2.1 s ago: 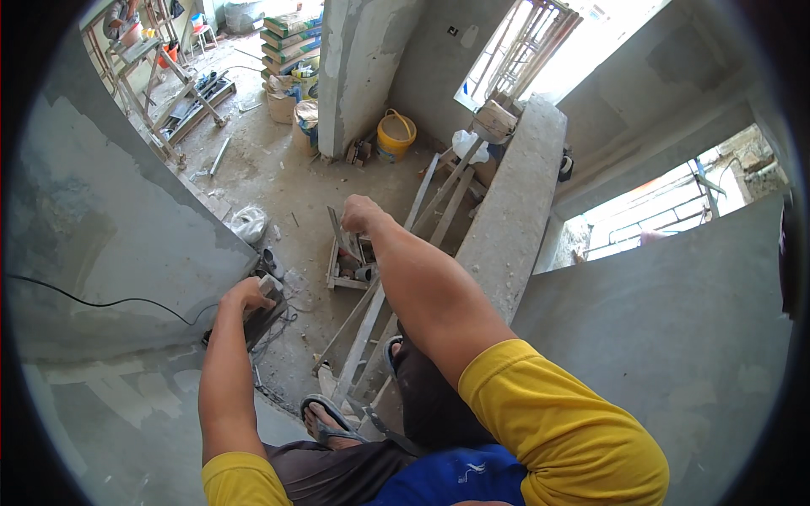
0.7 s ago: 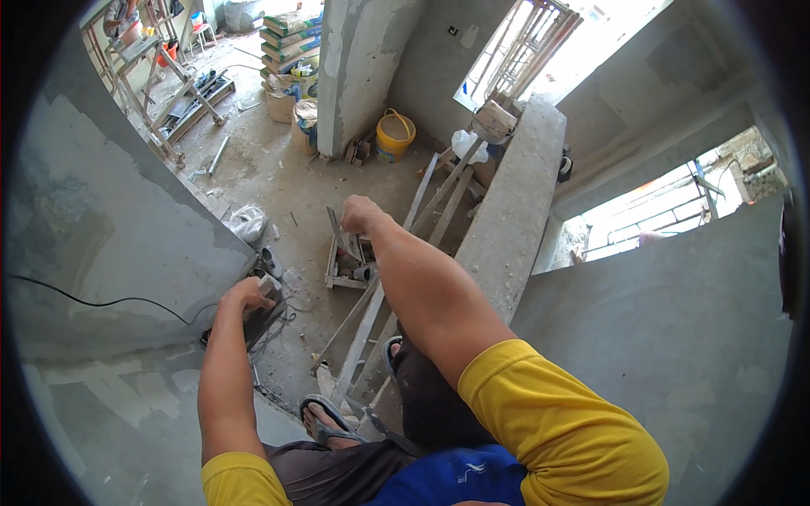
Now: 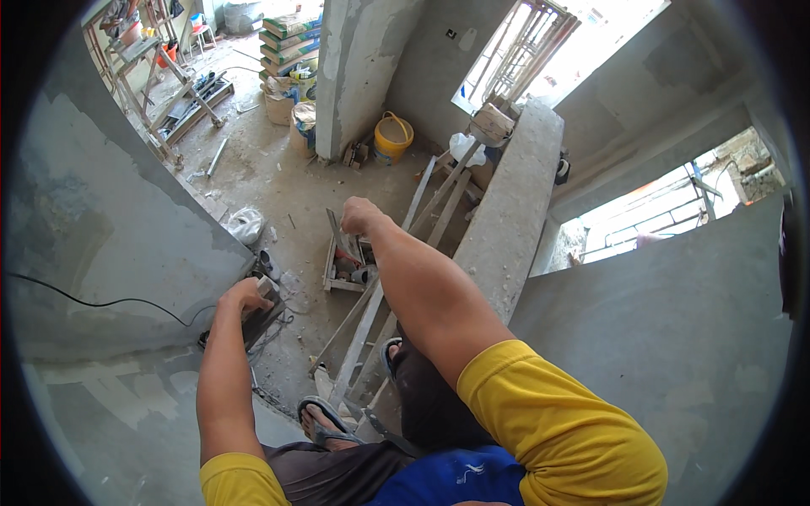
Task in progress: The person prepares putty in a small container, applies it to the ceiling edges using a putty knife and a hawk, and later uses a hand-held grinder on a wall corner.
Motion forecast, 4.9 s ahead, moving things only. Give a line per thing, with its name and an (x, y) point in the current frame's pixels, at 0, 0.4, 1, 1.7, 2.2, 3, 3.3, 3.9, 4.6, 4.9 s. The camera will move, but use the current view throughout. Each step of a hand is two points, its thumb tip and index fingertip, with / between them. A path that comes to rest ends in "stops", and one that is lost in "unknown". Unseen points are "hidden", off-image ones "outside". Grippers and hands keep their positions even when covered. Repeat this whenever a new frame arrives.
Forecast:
plastering hawk with wooden handle: (261, 311) (261, 311) (262, 310) (270, 308) (282, 300) (279, 298) stops
metal putty knife: (343, 235) (343, 236) (344, 235) (365, 232) (390, 236) (384, 234) (378, 235) (365, 233) stops
left hand: (269, 304)/(257, 290) (269, 302)/(256, 289) (269, 302)/(257, 287) (283, 298)/(274, 282) (292, 290)/(280, 277) (286, 290)/(274, 277) (287, 291)/(272, 280) (280, 294)/(264, 284) stops
right hand: (349, 218)/(352, 217) (349, 218)/(352, 217) (349, 218)/(352, 216) (376, 221)/(376, 215) (396, 229)/(396, 220) (390, 227)/(394, 223) (385, 226)/(390, 220) (373, 221)/(376, 216) stops

